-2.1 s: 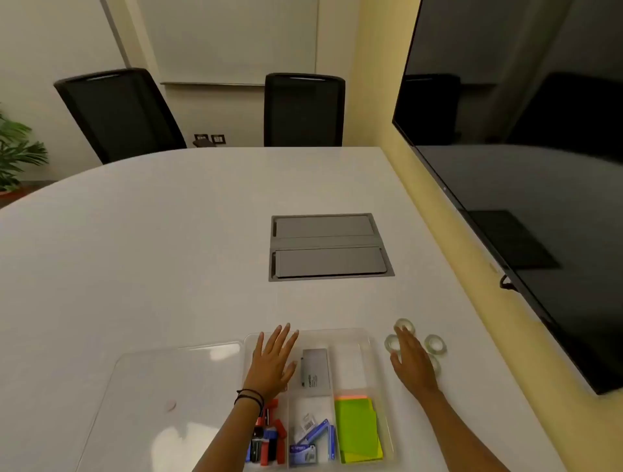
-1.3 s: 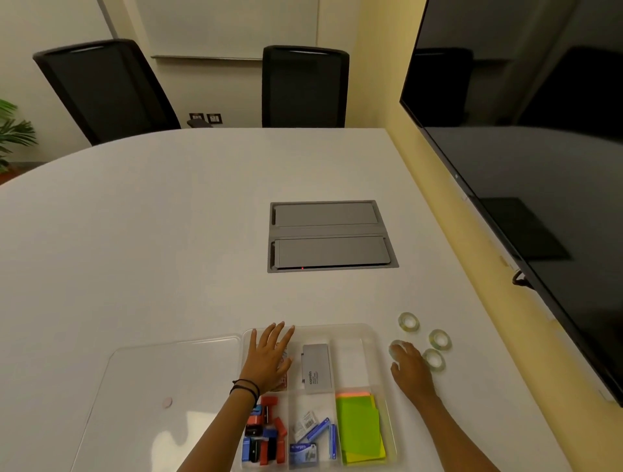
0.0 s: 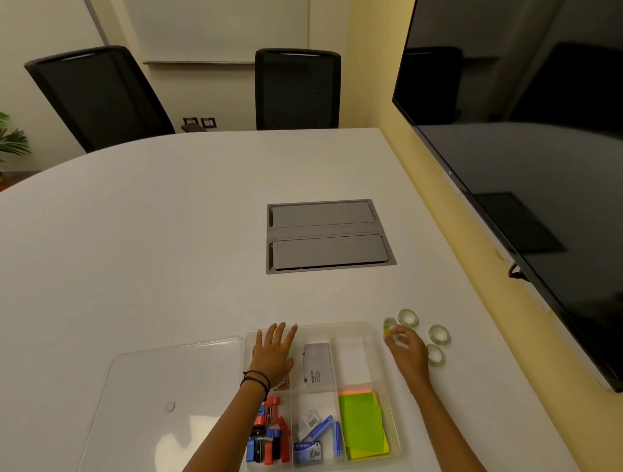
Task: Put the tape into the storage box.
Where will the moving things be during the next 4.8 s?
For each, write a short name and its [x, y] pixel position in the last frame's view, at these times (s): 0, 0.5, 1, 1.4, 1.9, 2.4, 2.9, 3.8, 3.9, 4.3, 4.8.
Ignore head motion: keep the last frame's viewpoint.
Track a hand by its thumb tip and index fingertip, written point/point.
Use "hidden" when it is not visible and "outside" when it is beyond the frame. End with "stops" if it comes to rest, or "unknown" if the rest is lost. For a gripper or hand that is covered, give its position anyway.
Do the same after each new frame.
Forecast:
small clear tape roll: [391, 328] [341, 349] stops
small clear tape roll: [408, 317] [408, 317] [408, 317] [408, 317] [408, 317] [404, 324] [397, 357] [383, 336] [369, 337] [353, 348] [357, 348]
right hand: [385, 336]/[388, 335] [339, 356]/[345, 357] [353, 359]/[342, 353] [363, 330]/[352, 324] [410, 325]/[408, 313] [402, 351]/[404, 332] [408, 360]/[401, 360] [376, 335]/[380, 327] [361, 339]/[364, 327] [357, 352]/[346, 340] [376, 334]/[364, 321]

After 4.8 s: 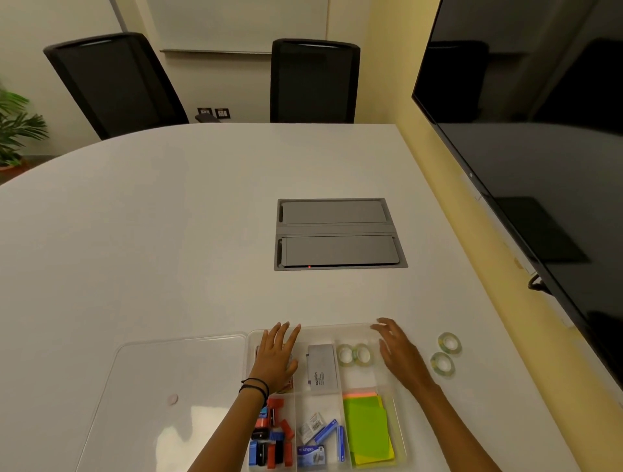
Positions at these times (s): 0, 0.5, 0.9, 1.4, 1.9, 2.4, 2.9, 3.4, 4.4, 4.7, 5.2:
small clear tape roll: [443, 364] [430, 364] [420, 365] [385, 341] [348, 372] stops
small clear tape roll: [450, 343] [450, 343] [450, 343] [450, 343] [450, 343] [450, 343] [448, 342] [447, 341] [397, 372] [400, 353] [357, 358]
right hand: [384, 340]/[372, 325] [431, 379]/[436, 355] [421, 379]/[415, 355] [376, 348]/[384, 329] [342, 380]/[347, 361] [353, 371]/[353, 355] [423, 337]/[426, 323] [437, 357]/[441, 336] [391, 376]/[397, 359] [390, 354]/[400, 342] [349, 364]/[355, 347]

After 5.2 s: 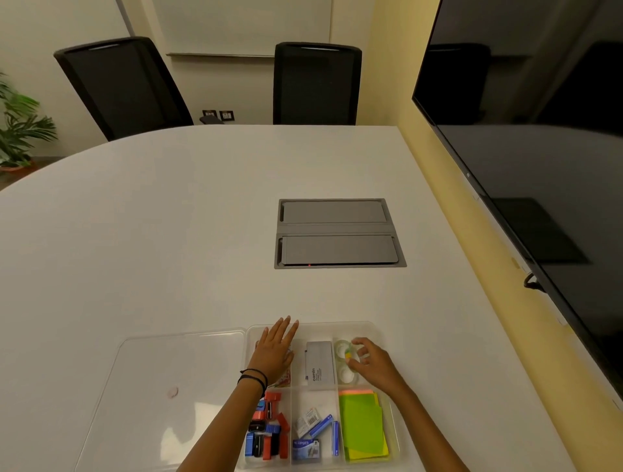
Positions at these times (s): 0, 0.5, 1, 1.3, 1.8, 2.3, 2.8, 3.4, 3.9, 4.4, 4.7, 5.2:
small clear tape roll: [359, 347] [359, 347] [359, 347] [359, 347] [356, 344] [340, 342] [344, 342] [348, 343] stops
small clear tape roll: [353, 354] [356, 370] [358, 371] [358, 371] [357, 369] hidden hidden hidden hidden [353, 368] stops
right hand: [345, 360]/[351, 343] [358, 369]/[355, 353] [361, 369]/[356, 355] [358, 372]/[353, 358] [357, 359]/[353, 339] [344, 345]/[337, 329] [343, 350]/[335, 342] [350, 343]/[350, 327] [354, 365]/[345, 348] [351, 363]/[353, 369] [346, 367]/[353, 365] [359, 361]/[356, 365]

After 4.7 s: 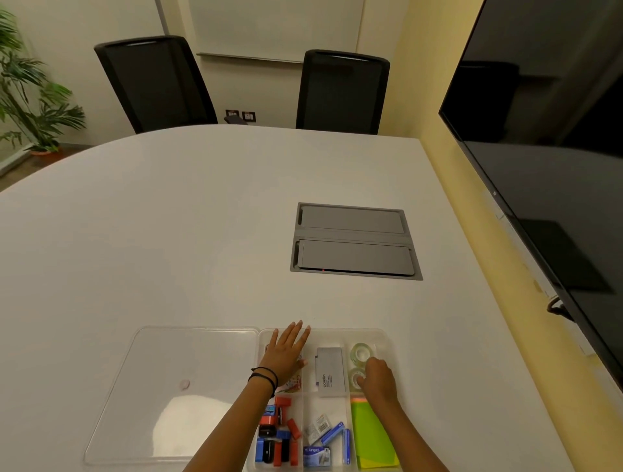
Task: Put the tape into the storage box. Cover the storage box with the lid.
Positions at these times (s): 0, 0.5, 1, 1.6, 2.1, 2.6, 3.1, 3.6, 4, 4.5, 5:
clear plastic lid with red dot: [185, 384] [185, 384] [185, 384] [185, 384] [185, 385] [176, 385] [125, 351] [199, 339] [252, 361] [319, 383] [331, 396]
left hand: [307, 358]/[307, 324] [307, 357]/[306, 325] [304, 352]/[307, 323] [152, 389]/[150, 364] [104, 417]/[103, 409] [80, 398]/[95, 401] [44, 366]/[63, 355] [211, 403]/[214, 374] [199, 352]/[180, 324] [231, 370]/[228, 349] [254, 368]/[251, 351]
right hand: [357, 376]/[366, 374] [371, 372]/[370, 375] [354, 358]/[350, 361] [233, 403]/[231, 387] [216, 424]/[217, 404] [203, 418]/[207, 398] [146, 366]/[143, 350] [217, 346]/[230, 320] [339, 355]/[324, 358] [400, 369]/[391, 367] [401, 396]/[399, 381]

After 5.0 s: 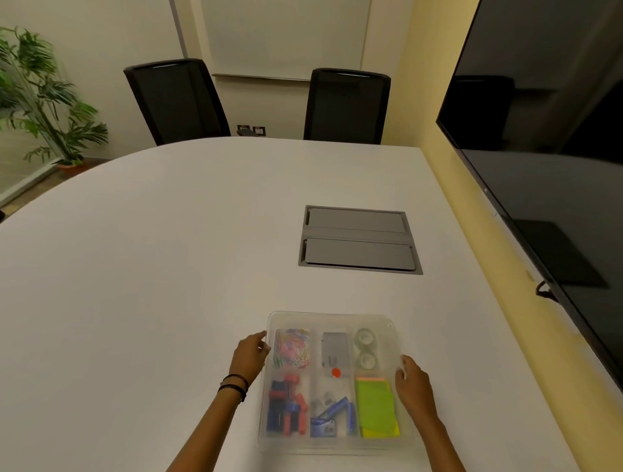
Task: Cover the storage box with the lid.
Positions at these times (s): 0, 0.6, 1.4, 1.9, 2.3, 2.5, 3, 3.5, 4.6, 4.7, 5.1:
clear plastic lid with red dot: [336, 372] [333, 367] [331, 355] [330, 357] [330, 357] stops
clear compartment storage box with stationery: [335, 380] [334, 376] [333, 363] [332, 364] stops
left hand: [266, 344]/[264, 330] [266, 344]/[265, 330] [268, 330]/[266, 321] [270, 331]/[275, 332] [271, 334]/[275, 332] [271, 334]/[275, 332] [270, 334]/[273, 330] [270, 337]/[273, 333] [277, 303]/[278, 311] stops
right hand: [400, 370]/[399, 359] [393, 365]/[392, 349] [386, 345]/[392, 347] [389, 350]/[393, 351] [389, 350]/[392, 351] [390, 349]/[392, 350] [392, 346]/[389, 351] [391, 355]/[397, 340] [321, 343]/[323, 319] stops

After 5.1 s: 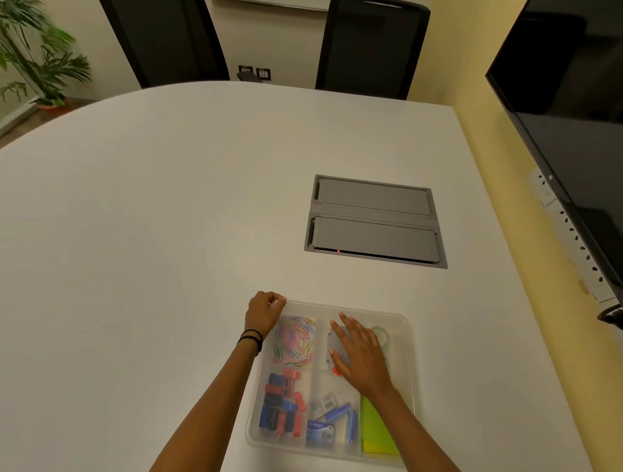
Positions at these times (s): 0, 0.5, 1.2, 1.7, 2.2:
left hand: [283, 298]/[283, 305] [309, 298]/[300, 302] [318, 343]/[318, 312] [314, 443]/[316, 381] [314, 445]/[314, 384]
right hand: [330, 350]/[333, 322] [353, 329]/[363, 320] [346, 432]/[362, 383] [350, 431]/[363, 386] [353, 426]/[360, 385]

